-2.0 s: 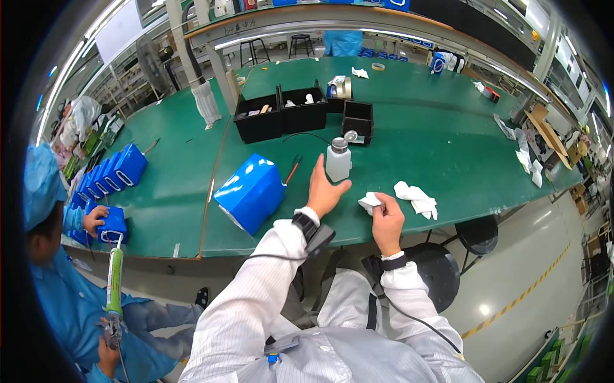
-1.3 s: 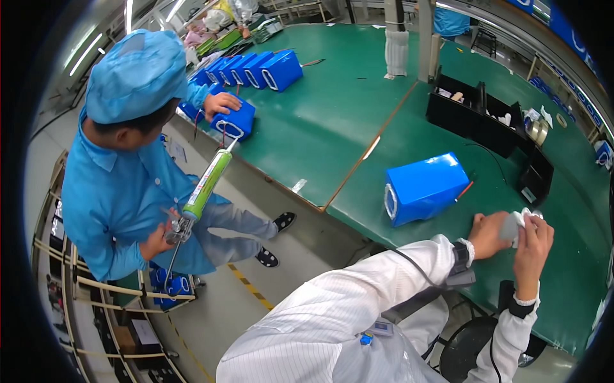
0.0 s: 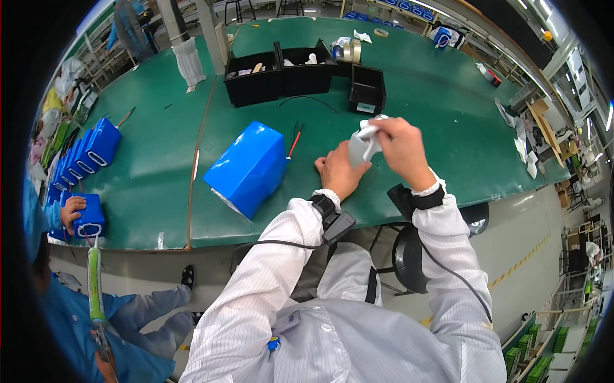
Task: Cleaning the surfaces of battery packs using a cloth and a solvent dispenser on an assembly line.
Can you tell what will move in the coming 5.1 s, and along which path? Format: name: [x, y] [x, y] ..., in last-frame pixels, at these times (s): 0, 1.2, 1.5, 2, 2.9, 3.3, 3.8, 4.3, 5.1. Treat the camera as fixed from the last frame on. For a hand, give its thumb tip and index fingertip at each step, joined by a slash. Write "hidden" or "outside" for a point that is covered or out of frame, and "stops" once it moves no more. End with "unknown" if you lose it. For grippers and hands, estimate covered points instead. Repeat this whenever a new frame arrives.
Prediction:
blue battery pack with red and black wires: [247, 169] [271, 187] [274, 191] [275, 196] [272, 183] [272, 190] [268, 196] [270, 190] [274, 207]
white wiping cloth: [370, 129] [251, 187] [250, 185] [265, 143] [303, 107] [255, 170] [255, 168] [277, 139] [272, 172]
left hand: [368, 166]/[350, 144] [285, 222]/[237, 186] [288, 224]/[241, 191] [291, 223]/[240, 187] [287, 216]/[240, 181] [294, 221]/[247, 188] [297, 229]/[247, 199] [291, 237]/[238, 200] [297, 240]/[245, 202]
right hand: [381, 130]/[373, 122] [276, 162]/[264, 156] [275, 158]/[265, 153] [276, 149]/[270, 141] [311, 117]/[305, 111] [265, 230]/[256, 174] [264, 230]/[254, 170] [275, 191]/[285, 141] [284, 199]/[273, 187]

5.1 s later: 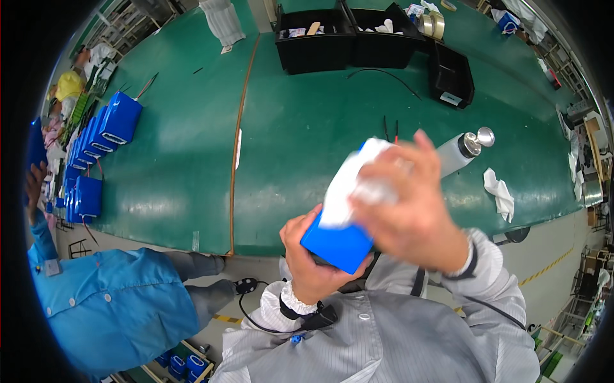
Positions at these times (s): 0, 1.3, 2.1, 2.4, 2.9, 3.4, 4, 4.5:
blue battery pack with red and black wires: [345, 220] [319, 200] [348, 201] [322, 193] [313, 188] [316, 187] [315, 183] [327, 175]
white wiping cloth: [353, 184] [365, 210] [380, 200] [394, 171] [353, 182] [351, 181] [364, 170] [323, 205]
left hand: [365, 255]/[310, 215] [323, 254]/[268, 202] [346, 219]/[331, 133] [314, 204]/[294, 121] [305, 195]/[285, 118] [311, 194]/[287, 116] [308, 188]/[282, 115] [308, 158]/[295, 115]
right hand: [366, 221]/[355, 208] [368, 237]/[364, 226] [368, 215]/[370, 211] [371, 196]/[374, 190] [347, 191]/[349, 189] [352, 186]/[353, 187] [352, 187]/[351, 178] [309, 240]/[310, 229]

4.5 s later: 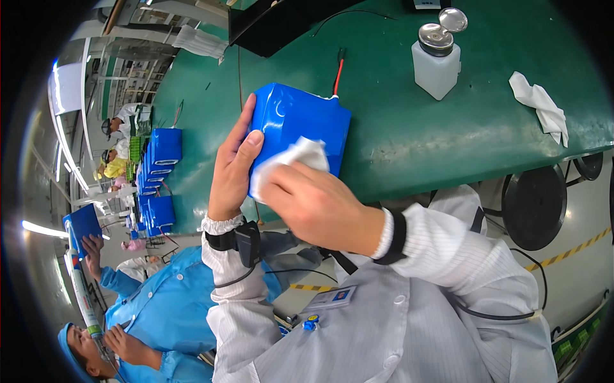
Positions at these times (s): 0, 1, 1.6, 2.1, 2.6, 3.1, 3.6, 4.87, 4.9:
blue battery pack with red and black wires: [298, 134] [292, 144] [290, 143] [287, 145] [283, 141] [293, 143] [286, 145] [290, 147] [290, 147]
white wiping cloth: [293, 163] [328, 113] [318, 86] [297, 94] [315, 114] [353, 171] [393, 54] [427, 46] [426, 46]
left hand: [260, 129]/[254, 96] [276, 154]/[252, 102] [272, 151]/[250, 99] [283, 157]/[256, 102] [271, 153]/[250, 102] [274, 153]/[252, 103] [267, 154]/[250, 103] [269, 156]/[245, 106] [269, 156]/[244, 106]
right hand: [287, 198]/[282, 188] [330, 114]/[326, 110] [312, 155]/[295, 112] [288, 180]/[296, 106] [299, 202]/[303, 133] [371, 160]/[366, 147] [419, 84]/[405, 62] [451, 70]/[441, 37] [452, 70]/[442, 37]

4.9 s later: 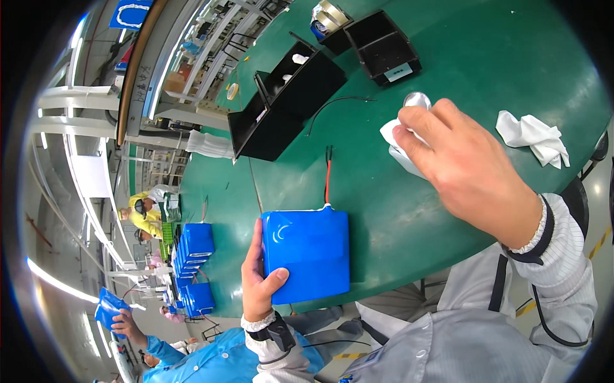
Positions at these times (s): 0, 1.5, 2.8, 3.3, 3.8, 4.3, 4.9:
white wiping cloth: [399, 144] [397, 141] [301, 230] [321, 201] [313, 212] [333, 277] [350, 268]
left hand: [287, 270]/[260, 221] [291, 265]/[266, 217] [258, 252]/[265, 217] [275, 260]/[264, 215] [271, 260]/[261, 217] [271, 258]/[262, 214] [264, 259]/[263, 218]
right hand: [429, 158]/[411, 128] [424, 151]/[395, 139] [309, 245]/[305, 237] [325, 217]/[319, 205] [329, 232]/[318, 216] [344, 293]/[333, 276] [357, 275]/[350, 264]

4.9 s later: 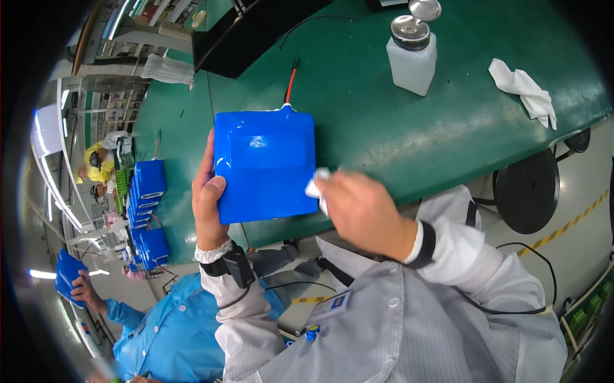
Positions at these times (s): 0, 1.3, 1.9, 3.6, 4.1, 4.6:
blue battery pack with red and black wires: [266, 166] [267, 162] [270, 171] [261, 181] stops
white wiping cloth: [319, 189] [282, 129] [314, 131] [344, 209] [326, 207] [337, 180]
left hand: [219, 176]/[220, 135] [202, 171]/[224, 124] [242, 190]/[222, 145] [226, 199]/[227, 168] [224, 203]/[232, 180] [231, 203]/[235, 176]
right hand: [326, 198]/[319, 184] [299, 146]/[288, 137] [316, 135]/[308, 127] [352, 221]/[327, 188] [340, 207]/[298, 168] [350, 198]/[307, 165]

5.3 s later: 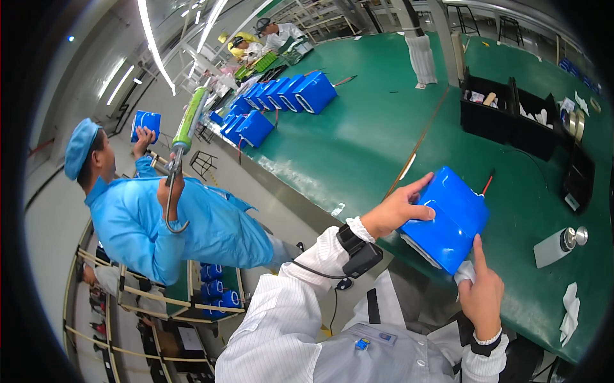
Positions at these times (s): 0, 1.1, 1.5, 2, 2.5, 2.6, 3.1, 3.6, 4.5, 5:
blue battery pack with red and black wires: [444, 219] [520, 172] [520, 189] [489, 216] [493, 222] [495, 228] [490, 226] [496, 236] [440, 212] [434, 204]
white wiping cloth: [465, 275] hidden hidden [501, 267] [484, 218] [504, 179] [512, 237] [500, 253] [486, 266] [507, 270]
left hand: [432, 214]/[430, 176] [518, 212]/[508, 161] [510, 238]/[513, 188] [462, 265]/[461, 213] [464, 279]/[464, 223] [464, 279]/[467, 225] [446, 279]/[459, 259] [482, 209]/[523, 205] [432, 224]/[427, 169] [428, 215]/[428, 162]
right hand: [469, 280]/[480, 233] [508, 263]/[511, 249] [516, 263]/[518, 250] [501, 274]/[504, 266] [500, 228]/[500, 219] [509, 192]/[511, 187] [513, 244]/[517, 239] [487, 267]/[502, 264] [487, 280]/[490, 274] [495, 285]/[503, 274]

